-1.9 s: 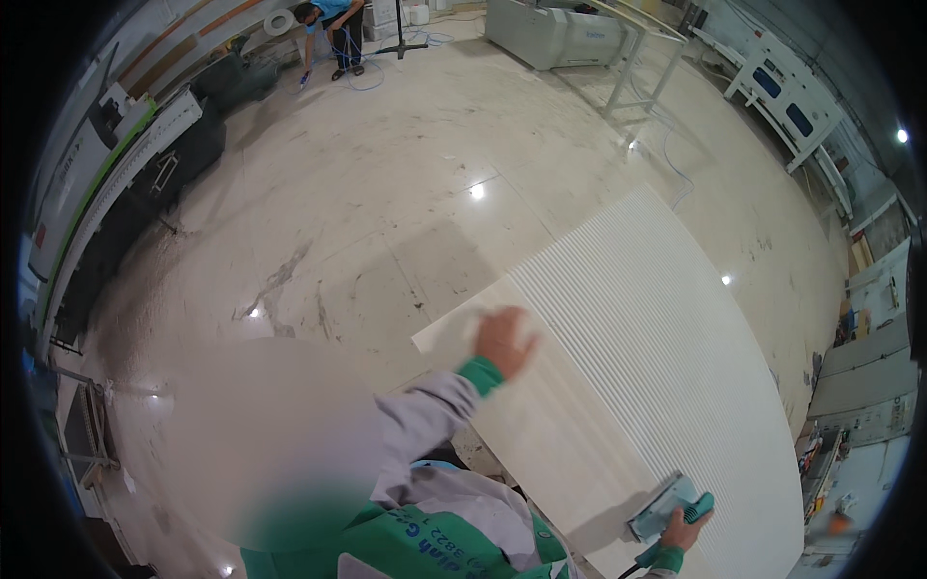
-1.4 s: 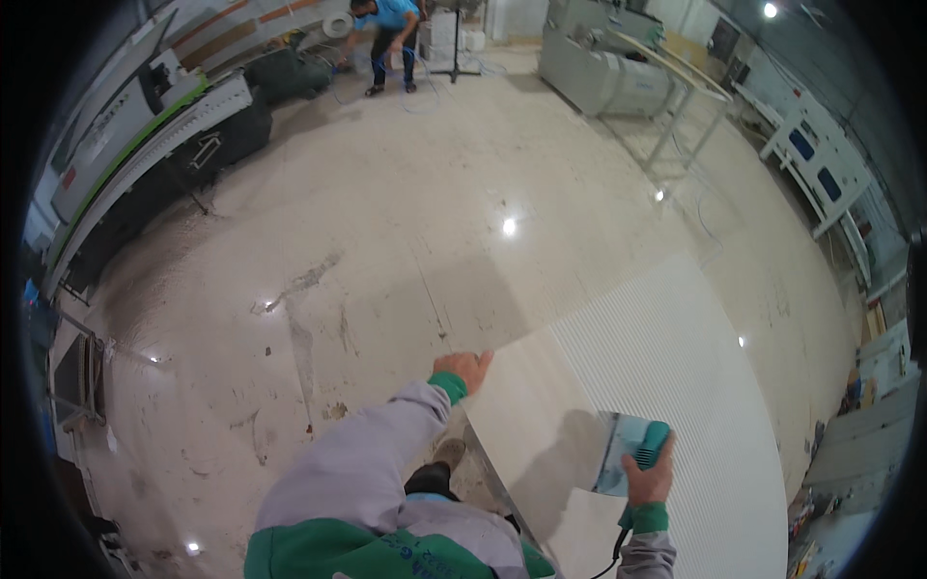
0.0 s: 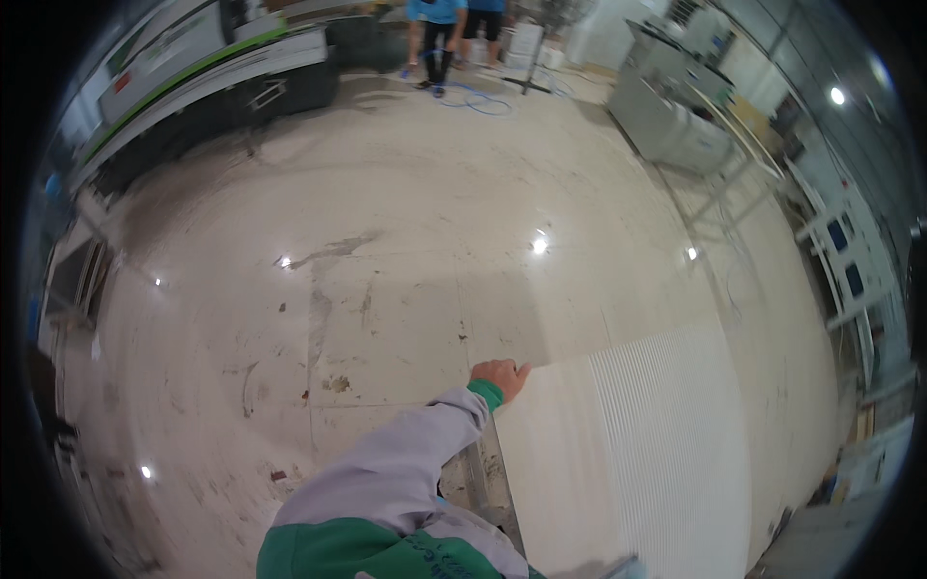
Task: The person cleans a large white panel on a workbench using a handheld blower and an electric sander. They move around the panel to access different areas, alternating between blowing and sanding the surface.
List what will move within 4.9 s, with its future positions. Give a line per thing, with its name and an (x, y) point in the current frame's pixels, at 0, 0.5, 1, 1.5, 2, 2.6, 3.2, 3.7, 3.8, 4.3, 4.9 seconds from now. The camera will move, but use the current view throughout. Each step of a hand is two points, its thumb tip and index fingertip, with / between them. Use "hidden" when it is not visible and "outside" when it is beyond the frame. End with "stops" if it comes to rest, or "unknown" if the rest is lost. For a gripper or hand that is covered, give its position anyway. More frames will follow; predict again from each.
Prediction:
teal electric sander: (626, 570) (610, 416) outside outside (544, 489) (596, 439) (580, 506) (564, 559) outside outside outside
left hand: (528, 366)/(510, 375) (519, 357)/(491, 360) (510, 342)/(488, 347) (508, 342)/(487, 343) (515, 353)/(508, 356) (576, 256)/(570, 197) (177, 340)/(157, 337) (560, 384)/(560, 350) (621, 464)/(633, 430) (610, 545)/(635, 516) (608, 524)/(630, 504)
right hand: outside/(662, 578) (598, 437)/(646, 415) outside outside (524, 518)/(582, 483) (591, 446)/(635, 415) (635, 541)/(676, 531) (546, 577)/(599, 574) outside outside outside

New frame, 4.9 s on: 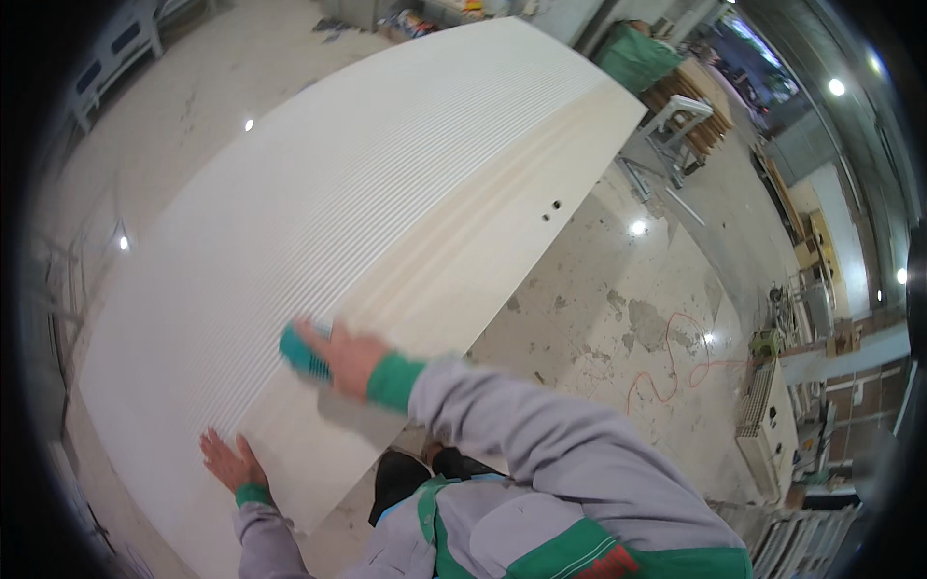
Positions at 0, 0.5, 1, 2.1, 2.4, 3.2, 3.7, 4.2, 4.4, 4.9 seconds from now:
teal electric sander: (306, 350) (510, 269) (585, 157) (529, 155) (593, 131) (513, 128) (607, 149) (644, 118) (638, 102) (577, 73)
left hand: (237, 440)/(208, 431) (243, 426)/(213, 419) (220, 416)/(215, 443) (413, 216)/(381, 202) (409, 218)/(380, 203) (413, 215)/(381, 200) (405, 221)/(372, 207) (398, 236)/(364, 252) (454, 210)/(423, 219) (484, 177)/(452, 190)
right hand: (336, 374)/(307, 312) (517, 300)/(526, 239) (583, 158)/(604, 132) (544, 175)/(534, 135) (598, 134)/(609, 108) (528, 142)/(510, 106) (614, 160)/(617, 128) (645, 109)/(658, 101) (637, 93)/(652, 89) (578, 64)/(576, 48)

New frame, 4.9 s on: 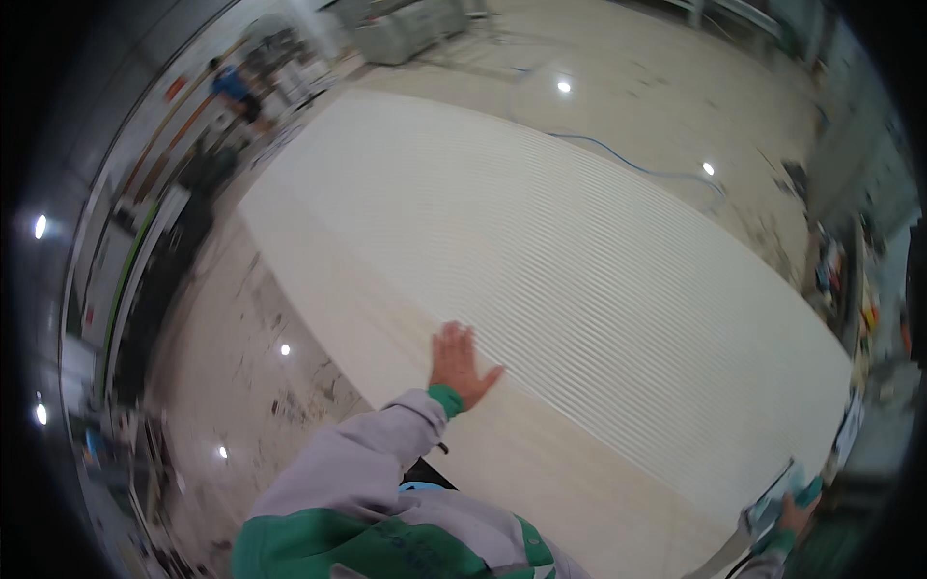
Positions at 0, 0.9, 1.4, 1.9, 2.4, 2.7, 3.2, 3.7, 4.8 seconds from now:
teal electric sander: (778, 502) (431, 409) (307, 270) (254, 215) (292, 149) (317, 129) (326, 108) (361, 96) (400, 94)
left hand: (499, 369)/(465, 329) (351, 417)/(352, 399) (259, 356)/(264, 359) (268, 388)/(272, 398) (233, 314)/(237, 319) (224, 256)/(225, 262) (235, 229)/(233, 234) (283, 168)/(281, 175) (378, 89)/(376, 90)
right hand: (791, 498)/(819, 486) (430, 432)/(457, 375) (309, 277)/(312, 229) (255, 221)/(257, 189) (288, 146)/(300, 122) (312, 124)/(327, 104) (323, 107)/(337, 89) (359, 90)/(372, 78) (394, 93)/(409, 87)

